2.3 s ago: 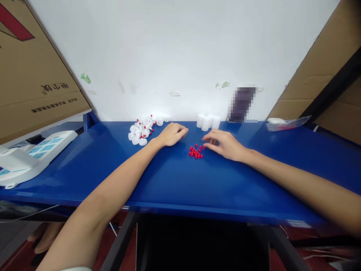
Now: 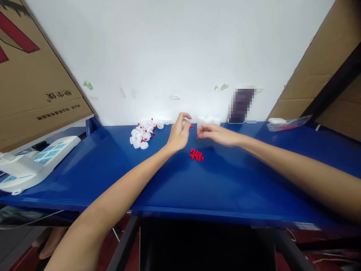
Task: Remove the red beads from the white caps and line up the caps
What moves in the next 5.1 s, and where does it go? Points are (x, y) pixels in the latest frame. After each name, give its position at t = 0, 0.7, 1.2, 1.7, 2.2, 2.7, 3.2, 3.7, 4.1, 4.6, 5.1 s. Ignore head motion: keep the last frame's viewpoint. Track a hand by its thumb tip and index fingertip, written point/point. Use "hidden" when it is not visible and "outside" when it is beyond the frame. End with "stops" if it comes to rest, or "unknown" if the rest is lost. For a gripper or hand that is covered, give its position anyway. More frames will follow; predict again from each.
white nozzle cap: (186, 123) hidden hidden hidden (174, 129) (177, 132) (189, 138) stops
small red bead: (191, 127) hidden hidden hidden hidden hidden hidden hidden hidden (200, 149) hidden
left hand: (187, 123)/(191, 120) (189, 131)/(190, 137) (190, 136)/(192, 140) (176, 124)/(177, 132) (173, 133)/(173, 133) (176, 133)/(177, 135) (188, 140)/(192, 142) (188, 142)/(193, 143) (188, 142)/(192, 144) (188, 142)/(192, 144) (193, 143)/(192, 145)
right hand: (198, 136)/(198, 136) (189, 132)/(196, 138) (201, 130)/(207, 134) (200, 140)/(206, 145) (201, 144)/(207, 148) (200, 147)/(209, 152) (200, 148)/(207, 152) (200, 150)/(206, 152) (201, 149)/(205, 151) (207, 151)/(202, 152) (208, 145)/(200, 143)

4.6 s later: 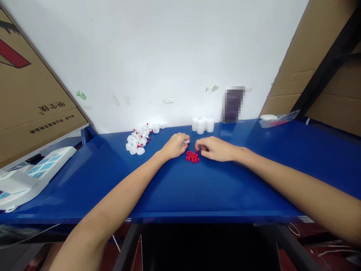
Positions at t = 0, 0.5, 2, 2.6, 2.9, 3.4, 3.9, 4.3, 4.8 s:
white nozzle cap: (186, 142) (187, 141) (189, 137) (189, 137) (188, 139) (194, 139) (210, 132) stops
left hand: (185, 144)/(189, 146) (190, 144)/(189, 147) (194, 140)/(193, 140) (195, 140)/(193, 141) (195, 142)/(193, 135) (197, 142)/(198, 137) (150, 136)/(147, 131) (153, 148)/(150, 137) (163, 149)/(165, 144)
right hand: (203, 152)/(199, 153) (204, 146)/(197, 145) (200, 150)/(196, 153) (202, 146)/(197, 147) (204, 144)/(190, 137) (204, 140)/(193, 137) (213, 134)/(208, 127) (216, 131)/(212, 133) (213, 138)/(208, 137)

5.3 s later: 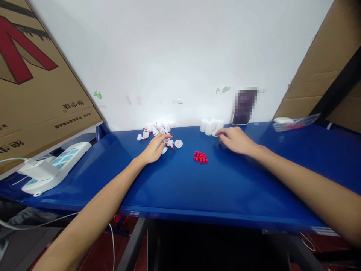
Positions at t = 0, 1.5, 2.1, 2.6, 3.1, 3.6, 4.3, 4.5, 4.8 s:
white nozzle cap: (179, 143) (199, 129) (201, 138) (201, 137) (200, 143) (193, 141) stops
white nozzle cap: (164, 150) (156, 151) stops
small red bead: hidden (206, 127) (207, 137) hidden hidden hidden hidden hidden hidden
left hand: (163, 143)/(172, 138) (196, 128)/(196, 132) (201, 136)/(199, 139) (200, 137)/(199, 147) (207, 147)/(204, 145) (192, 144)/(199, 141) stops
right hand: (222, 135)/(215, 136) (212, 133)/(203, 132) (205, 135)/(208, 142) (205, 134)/(208, 141) (204, 137)/(210, 146) (205, 143)/(212, 150) (199, 166)/(203, 167) (199, 166)/(202, 166) (199, 166)/(199, 163)

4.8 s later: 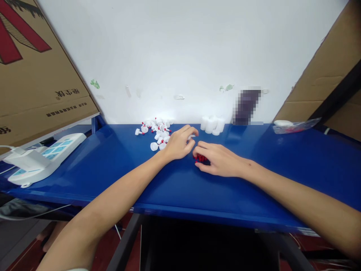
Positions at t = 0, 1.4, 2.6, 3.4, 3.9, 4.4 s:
white nozzle cap: (191, 137) (199, 136) (215, 130) stops
white nozzle cap: hidden hidden hidden (168, 138) (173, 136) (184, 134)
small red bead: hidden hidden hidden hidden (176, 142) (186, 140)
left hand: (190, 140)/(197, 138) (202, 141)/(207, 121) (186, 122)/(184, 118) (170, 135)/(163, 139) (174, 137)/(169, 139) (184, 134)/(180, 136)
right hand: (198, 164)/(198, 161) (207, 143)/(199, 129) (218, 131)/(210, 125) (221, 133)/(216, 124) stops

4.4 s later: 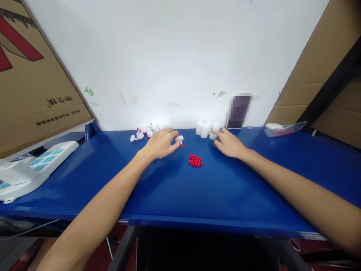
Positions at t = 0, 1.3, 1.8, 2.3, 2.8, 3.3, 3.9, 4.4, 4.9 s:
white nozzle cap: (179, 139) (191, 143) hidden hidden hidden (183, 144) (185, 147) stops
small red bead: (182, 145) (199, 147) hidden hidden hidden hidden (203, 160) (202, 160) hidden
left hand: (179, 140)/(176, 142) (195, 142)/(192, 138) (195, 145)/(193, 153) (189, 146)/(188, 150) (180, 140)/(182, 144) (180, 141)/(183, 144) (182, 144)/(184, 147) stops
right hand: (216, 139)/(211, 131) (200, 148)/(202, 153) (197, 152)/(199, 155) (199, 153)/(208, 160) (207, 158)/(209, 159) (207, 160)/(211, 160) (207, 161)/(208, 162) (207, 162)/(210, 162) (204, 156)/(206, 158)

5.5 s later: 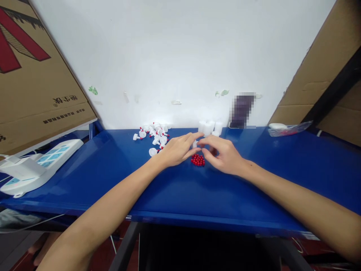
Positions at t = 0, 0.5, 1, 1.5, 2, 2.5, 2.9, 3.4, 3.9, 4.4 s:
white nozzle cap: (196, 144) (195, 143) (216, 132) (216, 132) (216, 133) hidden hidden hidden hidden hidden
white nozzle cap: (163, 153) (163, 153) (163, 153) (163, 153) (167, 152) (200, 145) (204, 145) (209, 149) (215, 142) (215, 133)
small red bead: hidden hidden hidden hidden (166, 145) (192, 142) (197, 142) (192, 145) (188, 147) (184, 150)
left hand: (200, 150)/(203, 136) (202, 149)/(203, 131) (170, 137)/(162, 140) (169, 151)/(155, 150) (168, 151)/(161, 153) (196, 145)/(193, 146) (199, 146)/(195, 150) (204, 151)/(199, 157) (191, 140)/(180, 150) (185, 153)/(181, 157)
right hand: (205, 150)/(198, 147) (210, 149)/(195, 139) (223, 134)/(217, 122) (221, 136)/(216, 125) (221, 135)/(215, 125) (207, 144)/(212, 148) (201, 151)/(199, 145) (206, 152)/(206, 152) (214, 147)/(209, 143) (218, 130)/(216, 130)

